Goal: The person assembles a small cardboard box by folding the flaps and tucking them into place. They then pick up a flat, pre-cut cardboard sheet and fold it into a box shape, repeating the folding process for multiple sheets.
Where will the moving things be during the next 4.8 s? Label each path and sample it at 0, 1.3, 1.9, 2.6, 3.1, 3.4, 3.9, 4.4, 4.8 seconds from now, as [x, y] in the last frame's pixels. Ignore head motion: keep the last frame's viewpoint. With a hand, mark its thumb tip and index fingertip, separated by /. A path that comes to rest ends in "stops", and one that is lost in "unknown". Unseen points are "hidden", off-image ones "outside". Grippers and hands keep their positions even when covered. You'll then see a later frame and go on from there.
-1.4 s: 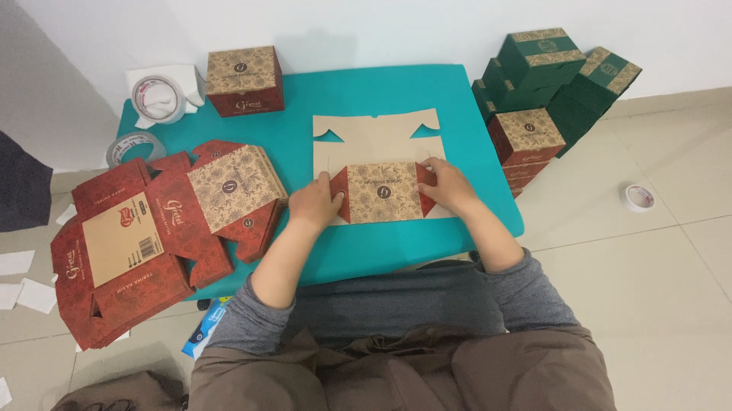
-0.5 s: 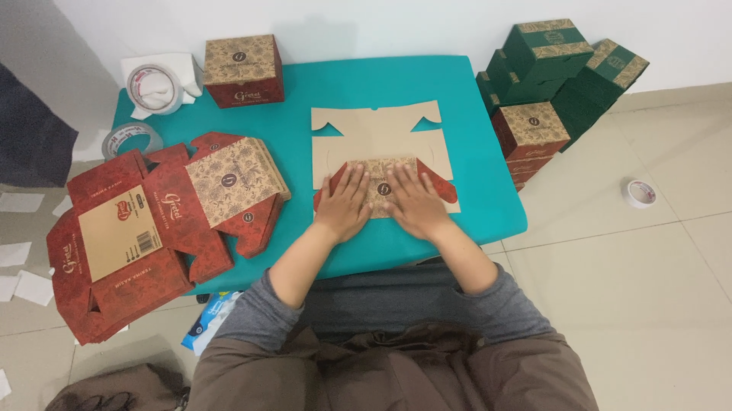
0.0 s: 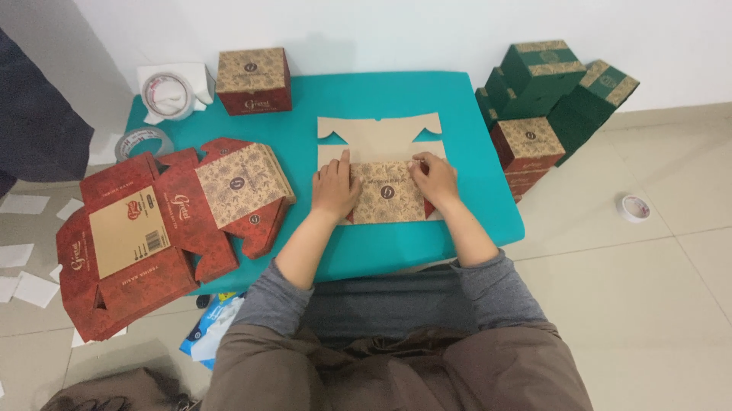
red and tan cardboard box blank: [383, 168] [385, 170] [407, 158] [390, 177] [388, 178] [383, 177] [374, 189] [366, 177] [366, 175]
left hand: [362, 179]/[347, 152] [362, 192]/[351, 157] [352, 206]/[335, 176] [295, 166]/[302, 125] [374, 218]/[374, 185] [357, 254]/[356, 220] [352, 279]/[362, 260] [331, 236]/[316, 251] [375, 248]/[371, 216]
right hand: [412, 167]/[412, 159] [411, 190]/[422, 150] [432, 197]/[435, 189] [474, 206]/[488, 184] [448, 267]/[434, 236] [397, 259]/[391, 245] [407, 271]/[391, 242] [411, 205]/[410, 195] [382, 224]/[382, 204]

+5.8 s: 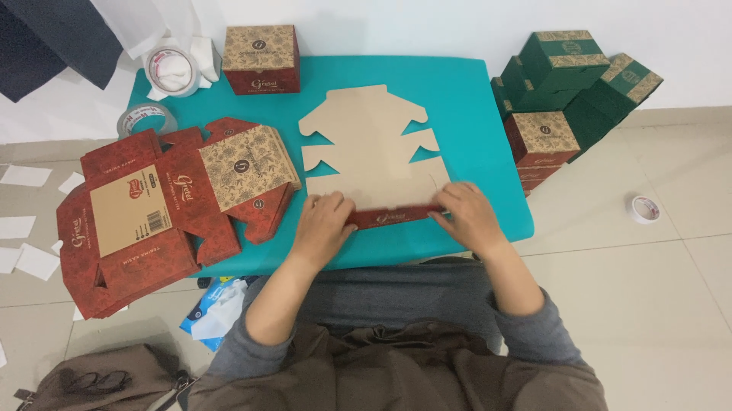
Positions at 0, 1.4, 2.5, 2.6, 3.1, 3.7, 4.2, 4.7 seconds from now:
red and tan cardboard box blank: [372, 160] [389, 166] [391, 178] [392, 180] [396, 184] [394, 201] stops
left hand: [352, 226]/[351, 209] [366, 177]/[368, 156] [328, 185]/[343, 177] [328, 188]/[341, 181] [322, 195]/[340, 187] [303, 174]/[323, 153] [374, 197]/[378, 168] [371, 196]/[357, 164]
right hand: [433, 214]/[433, 207] [435, 126]/[433, 112] [463, 178]/[445, 172] [462, 181]/[442, 173] [480, 129]/[456, 124] [466, 210]/[440, 207] [378, 191]/[381, 165] [389, 201]/[403, 168]

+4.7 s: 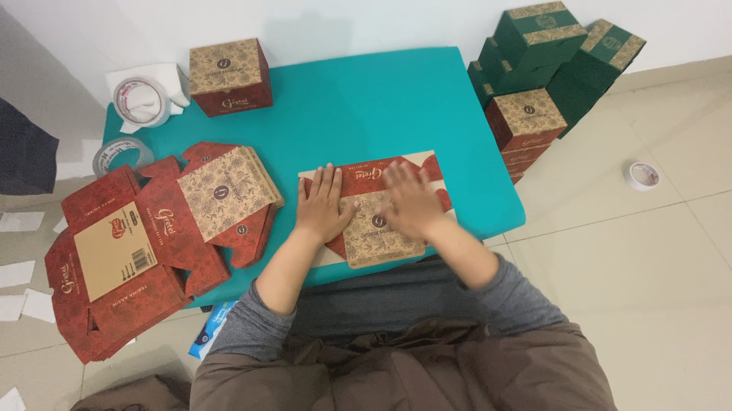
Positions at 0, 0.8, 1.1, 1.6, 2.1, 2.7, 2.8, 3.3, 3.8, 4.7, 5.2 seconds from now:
red and tan cardboard box blank: [375, 209] [372, 211] [374, 210] [374, 198] [374, 191] [375, 190] [375, 179] [384, 172] [378, 186] stops
left hand: [357, 204]/[339, 173] [347, 267]/[317, 219] [349, 265]/[313, 218] [347, 265]/[312, 219] [335, 253]/[306, 217] [333, 254]/[329, 227] [333, 256]/[331, 230] [340, 266]/[334, 245] [309, 256]/[293, 226] [356, 251]/[337, 209] [370, 260]/[361, 227]
right hand: [374, 208]/[385, 172] [410, 260]/[418, 203] [412, 264]/[411, 200] [420, 231]/[415, 181] [422, 165]/[412, 156] [422, 144]/[417, 119] [427, 117]/[425, 97] [428, 87]/[414, 78] [456, 204]/[464, 174] [408, 241]/[420, 194] [398, 257]/[405, 218]

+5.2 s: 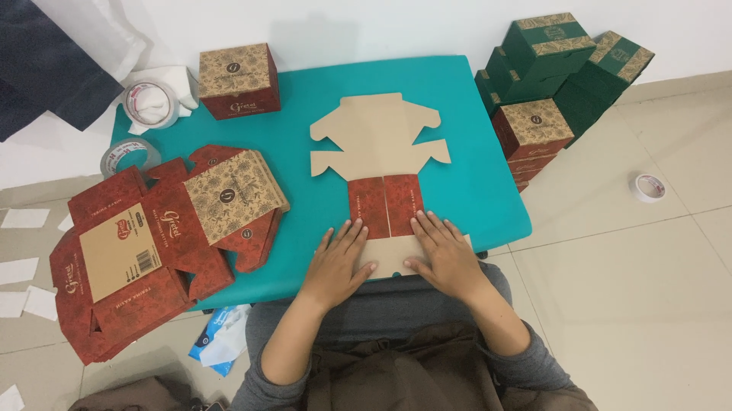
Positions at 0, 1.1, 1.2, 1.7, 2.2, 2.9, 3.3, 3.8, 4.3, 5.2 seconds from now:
red and tan cardboard box blank: [384, 188] [383, 186] [380, 184] [377, 176] [372, 185] [361, 174] [358, 171] [359, 168] [375, 156] [396, 176]
left hand: [375, 265]/[367, 231] [361, 230]/[343, 183] [363, 232]/[344, 179] [367, 198]/[356, 162] [360, 205]/[348, 197] [363, 208]/[353, 201] [362, 208]/[354, 202] [353, 199]/[353, 187] [328, 181]/[319, 155] [375, 224]/[383, 218]
right hand: [404, 263]/[412, 223] [408, 271]/[410, 213] [411, 268]/[412, 214] [445, 237]/[435, 225] [393, 278]/[389, 271] [384, 220]/[385, 205] [376, 217]/[374, 195] [438, 214]/[430, 189] [403, 228]/[400, 225] [394, 231]/[387, 230]

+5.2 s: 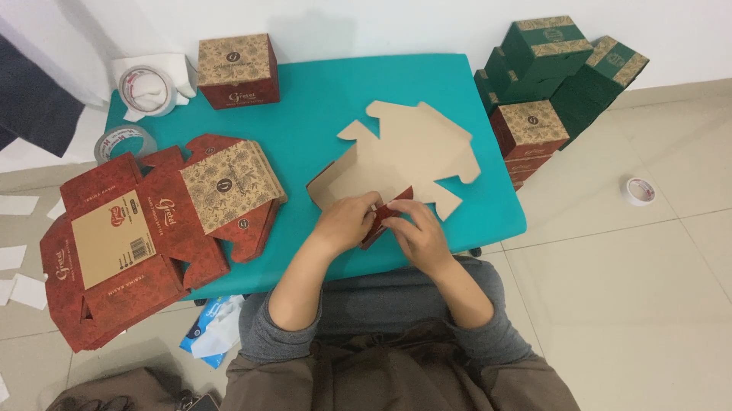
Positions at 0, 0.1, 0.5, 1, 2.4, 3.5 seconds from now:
left hand: [373, 215]/[381, 210] [371, 216]/[381, 208] [370, 217]/[379, 213] [367, 218]/[376, 215] [369, 216]/[374, 213] [364, 208]/[362, 207]
right hand: [390, 223]/[384, 222] [385, 221]/[382, 221] [382, 226]/[378, 227] [377, 219]/[374, 220] [384, 217]/[380, 216] [425, 235]/[426, 214]

